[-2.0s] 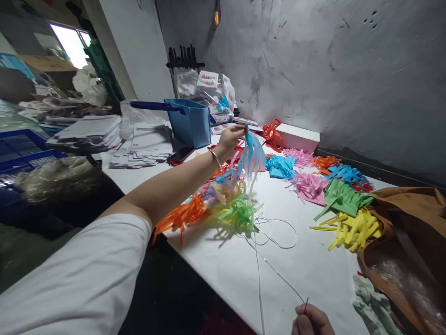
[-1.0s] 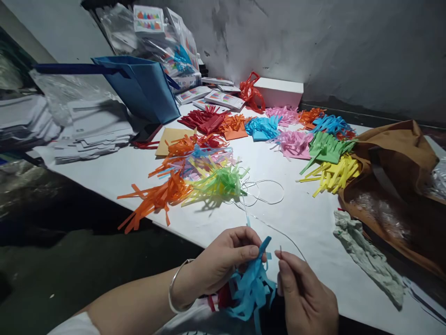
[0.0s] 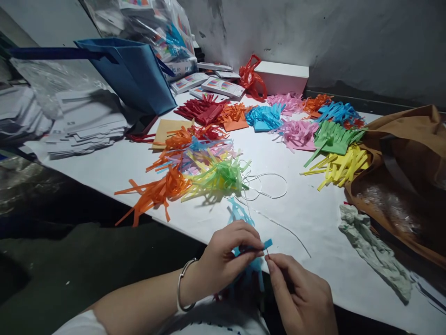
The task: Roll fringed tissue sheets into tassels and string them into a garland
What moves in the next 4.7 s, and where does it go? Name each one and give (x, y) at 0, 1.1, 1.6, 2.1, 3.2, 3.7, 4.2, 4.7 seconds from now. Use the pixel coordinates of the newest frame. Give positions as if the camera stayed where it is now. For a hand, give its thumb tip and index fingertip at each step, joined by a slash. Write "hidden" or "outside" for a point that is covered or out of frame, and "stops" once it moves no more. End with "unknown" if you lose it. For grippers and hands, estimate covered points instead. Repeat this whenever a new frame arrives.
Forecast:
light blue tissue tassel: (245, 244) (225, 244) (233, 236) (238, 239) (235, 244) (122, 307) (122, 307) hidden
orange tissue tassel: (157, 193) (157, 193) (157, 193) (157, 193) (157, 193) (157, 193) (185, 227) (220, 267)
metal needle: (268, 253) hidden (275, 248) (269, 252) hidden hidden hidden (256, 228)
white string: (261, 191) hidden (259, 192) (260, 192) hidden hidden hidden (245, 190)
left hand: (261, 253)/(264, 254) (261, 281)/(265, 286) (255, 274)/(263, 279) (258, 264)/(266, 257) (262, 302)/(268, 297) (193, 193)/(198, 195) (167, 222)/(172, 219) (233, 238)/(239, 239)

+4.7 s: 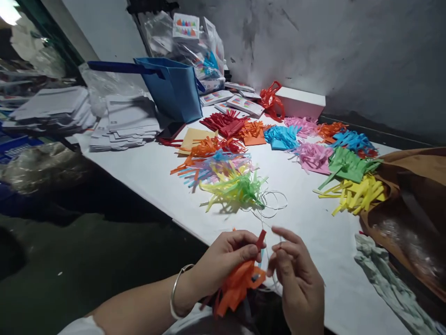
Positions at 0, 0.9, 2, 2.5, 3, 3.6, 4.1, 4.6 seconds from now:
orange tissue tassel: (238, 279) (260, 285) (272, 271) (246, 300) (246, 300) (246, 300) (246, 300) hidden
green tissue tassel: (242, 190) (242, 190) (242, 190) (251, 185) (247, 197) (269, 265) (269, 273) (273, 275)
metal needle: (280, 244) (288, 264) (286, 259) (293, 254) (301, 249) (315, 251) (307, 257) (300, 262)
left hand: (261, 250)/(264, 253) (282, 262)/(274, 255) (278, 279)/(289, 284) (259, 205)/(266, 210) (254, 213)/(258, 216) (268, 224)/(271, 222) (301, 260)/(291, 258) (300, 258)/(291, 256)
right hand: (278, 254)/(268, 258) (293, 284)/(282, 277) (294, 265)/(290, 274) unknown

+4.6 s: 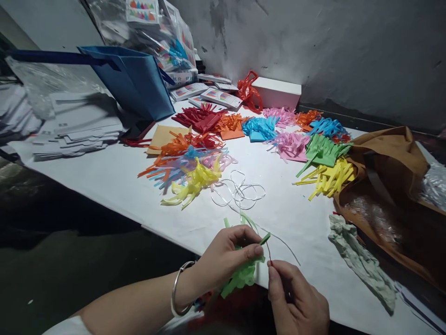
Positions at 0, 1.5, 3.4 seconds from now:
green tissue tassel: (242, 270) (234, 286) (221, 302)
yellow tissue tassel: (195, 181) (195, 181) (239, 239)
metal needle: (269, 252) (265, 266) (259, 245)
white string: (238, 194) (239, 193) (229, 193)
left hand: (266, 249)/(261, 248) (262, 257)/(256, 256) (248, 245)/(251, 239)
right hand: (273, 271)/(267, 270) (269, 275)/(263, 288) (257, 262)/(253, 271)

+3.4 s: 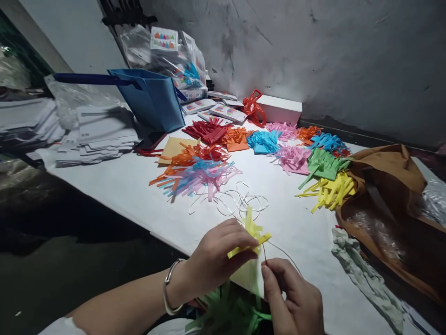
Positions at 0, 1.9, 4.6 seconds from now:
yellow tissue tassel: (247, 247) (238, 312) (238, 312)
pink tissue tassel: (209, 177) (231, 265) hidden
red tissue tassel: (213, 154) (213, 154) (233, 208)
left hand: (255, 253)/(259, 247) (263, 252)/(255, 244) (237, 206)/(229, 209)
right hand: (264, 270)/(259, 281) (264, 264)/(258, 269) (263, 237)/(254, 237)

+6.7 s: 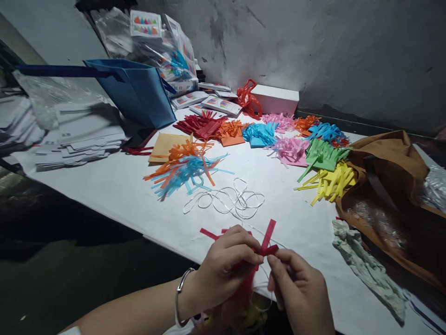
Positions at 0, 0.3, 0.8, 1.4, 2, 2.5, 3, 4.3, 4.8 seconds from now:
red tissue tassel: (244, 274) (238, 272) (236, 262) (239, 266) (225, 250) (237, 277) stops
light blue tissue tassel: (185, 172) (185, 172) (185, 172) (185, 172) (185, 172) (185, 174) (220, 228) (249, 248) (246, 253)
metal needle: (269, 251) (269, 251) (265, 263) (268, 263) hidden hidden (250, 216) hidden (261, 235)
white string: (233, 200) (232, 200) (231, 198) (232, 199) (230, 200) (233, 196) (238, 191) hidden (250, 202)
left hand: (256, 259)/(261, 268) (255, 260)/(260, 270) (249, 255)/(259, 257) (250, 256)/(261, 258) (265, 307)/(265, 306) (204, 155)/(201, 159) (234, 214)/(233, 222) (254, 231)/(254, 235) (245, 243)/(258, 250)
right hand: (269, 257)/(265, 260) (264, 259)/(258, 251) (260, 267)/(251, 251) (265, 270)/(253, 250) (314, 238)/(310, 240) unknown

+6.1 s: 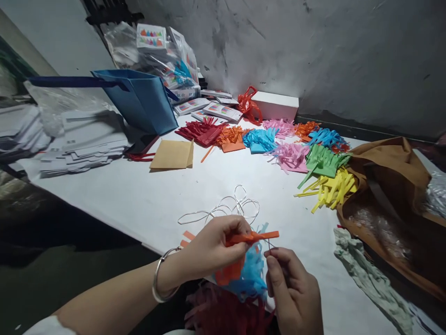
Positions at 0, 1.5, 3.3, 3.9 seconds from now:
red tissue tassel: (229, 312) (229, 312) outside outside
light blue tissue tassel: (249, 270) (249, 270) (198, 308) outside
orange tissue tassel: (233, 256) (248, 260) (242, 287) (233, 297)
metal needle: (269, 245) (269, 255) hidden hidden
white string: (230, 208) (231, 211) hidden (207, 295)
left hand: (244, 245)/(243, 245) (252, 251)/(259, 251) outside outside
right hand: (271, 259)/(261, 263) (270, 264)/(262, 274) unknown

